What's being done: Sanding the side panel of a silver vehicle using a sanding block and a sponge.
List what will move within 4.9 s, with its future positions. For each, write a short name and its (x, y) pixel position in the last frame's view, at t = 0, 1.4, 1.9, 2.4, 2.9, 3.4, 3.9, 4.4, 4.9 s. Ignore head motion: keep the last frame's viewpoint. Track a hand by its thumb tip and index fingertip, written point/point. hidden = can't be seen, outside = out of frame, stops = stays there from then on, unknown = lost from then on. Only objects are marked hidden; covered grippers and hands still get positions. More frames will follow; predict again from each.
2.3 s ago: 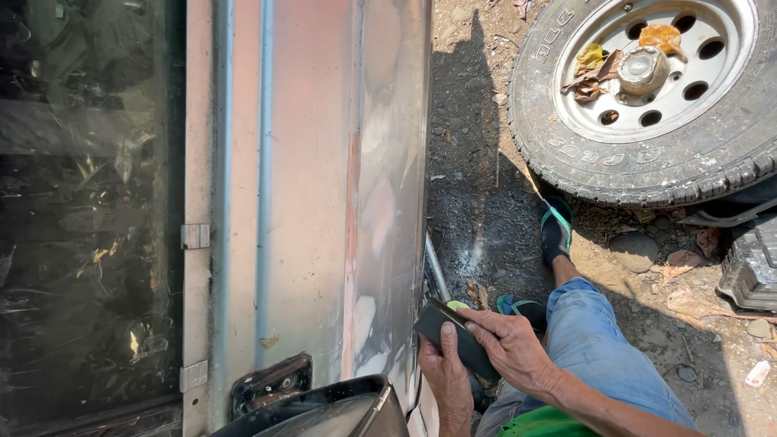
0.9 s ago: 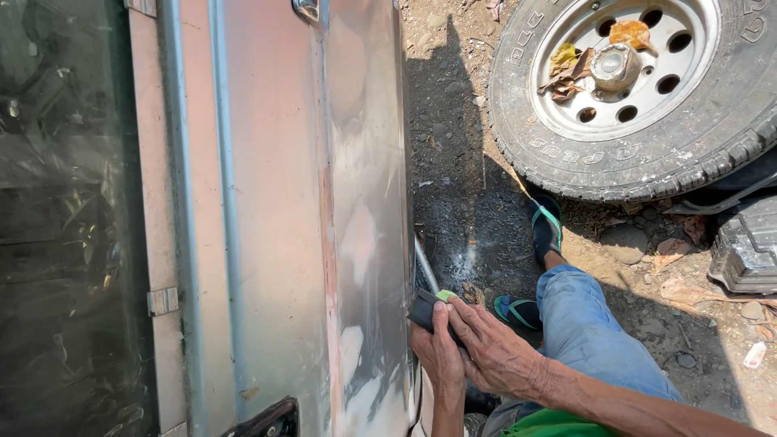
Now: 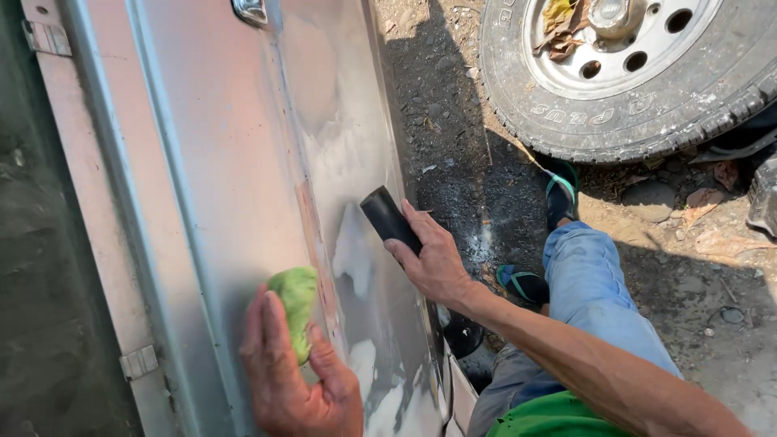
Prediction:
black sanding block: (392, 222) (384, 285) (383, 294) (377, 283) (363, 207) (360, 199) (367, 238) (355, 285) (350, 288)
green sponge: (294, 310) (257, 346) (260, 341) (259, 349) (254, 338) (251, 342) (262, 339) (253, 329) (258, 330)
left hand: (320, 338)/(278, 301) (249, 363)/(229, 346) (273, 365)/(257, 347) (259, 371)/(251, 351) (277, 387)/(254, 369) (271, 366)/(245, 346) (278, 368)/(259, 351) (269, 339)/(241, 323) (277, 344)/(252, 329)
right hand: (391, 255)/(397, 210) (379, 291)/(388, 256) (373, 290)/(380, 254) (365, 279)/(372, 245) (358, 236)/(363, 208) (356, 236)/(361, 206) (356, 263)/(366, 227) (346, 288)/(352, 251) (336, 290)/(345, 254)

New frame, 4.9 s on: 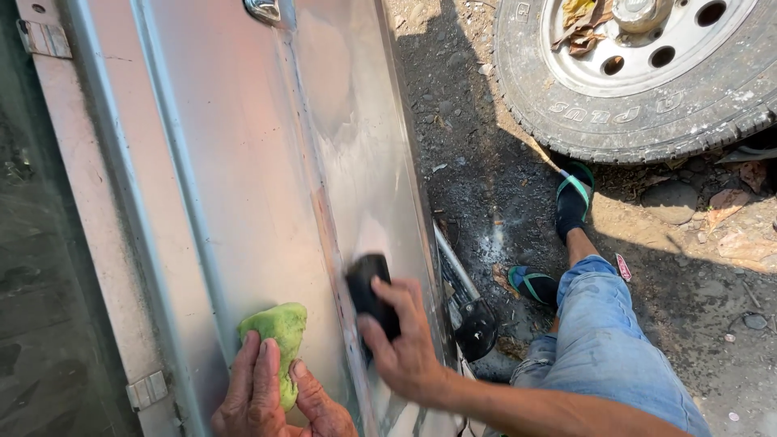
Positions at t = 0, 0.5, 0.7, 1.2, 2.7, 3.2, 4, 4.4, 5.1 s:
black sanding block: (373, 296) (357, 212) (372, 292) (377, 313) (380, 177) (396, 224) (394, 185) (383, 177) (398, 279)
right hand: (358, 298)/(367, 260) (350, 245)/(359, 208) (365, 299)/(369, 267) (358, 305)/(367, 271) (376, 216)/(385, 195) (389, 239)/(398, 220) (390, 217)/(399, 199) (380, 207)/(389, 187) (386, 268)/(392, 248)

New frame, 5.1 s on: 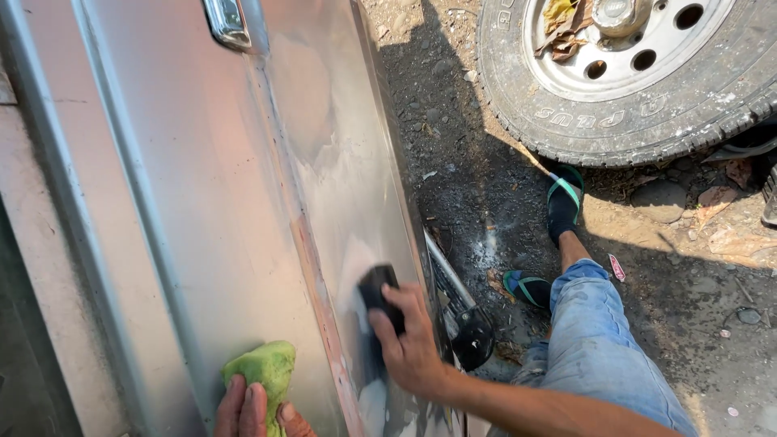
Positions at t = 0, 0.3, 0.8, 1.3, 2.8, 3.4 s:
black sanding block: (382, 301) (375, 265) (385, 306) (382, 318) (384, 308) (366, 200)
green sponge: (262, 381) (259, 379) (260, 368) (287, 349) (228, 397) (226, 396)
left hand: (287, 400)/(259, 383) (281, 398)/(254, 384) (279, 389)/(252, 373) (292, 350)/(278, 328) (237, 403)/(210, 397) (244, 402)/(221, 381)
right hand: (369, 290)/(375, 268) (367, 278)/(373, 257) (368, 295)/(375, 269) (365, 307)/(375, 283) (365, 290)/(375, 266) (359, 224)/(371, 206)

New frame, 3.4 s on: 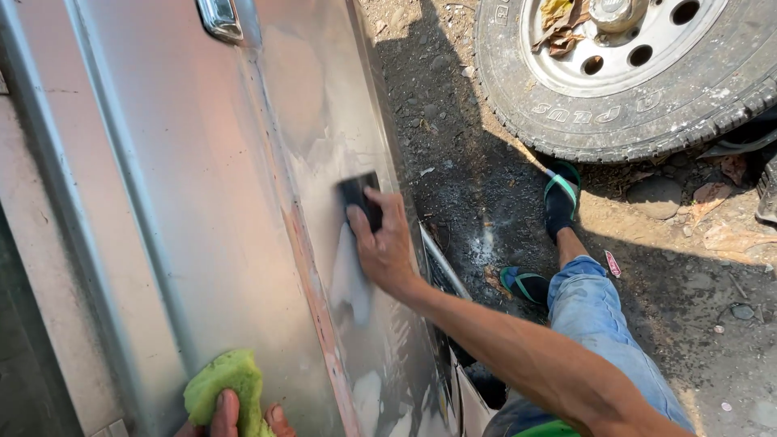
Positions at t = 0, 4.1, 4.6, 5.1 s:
black sanding block: (362, 203) (372, 225) (362, 213) (362, 213)

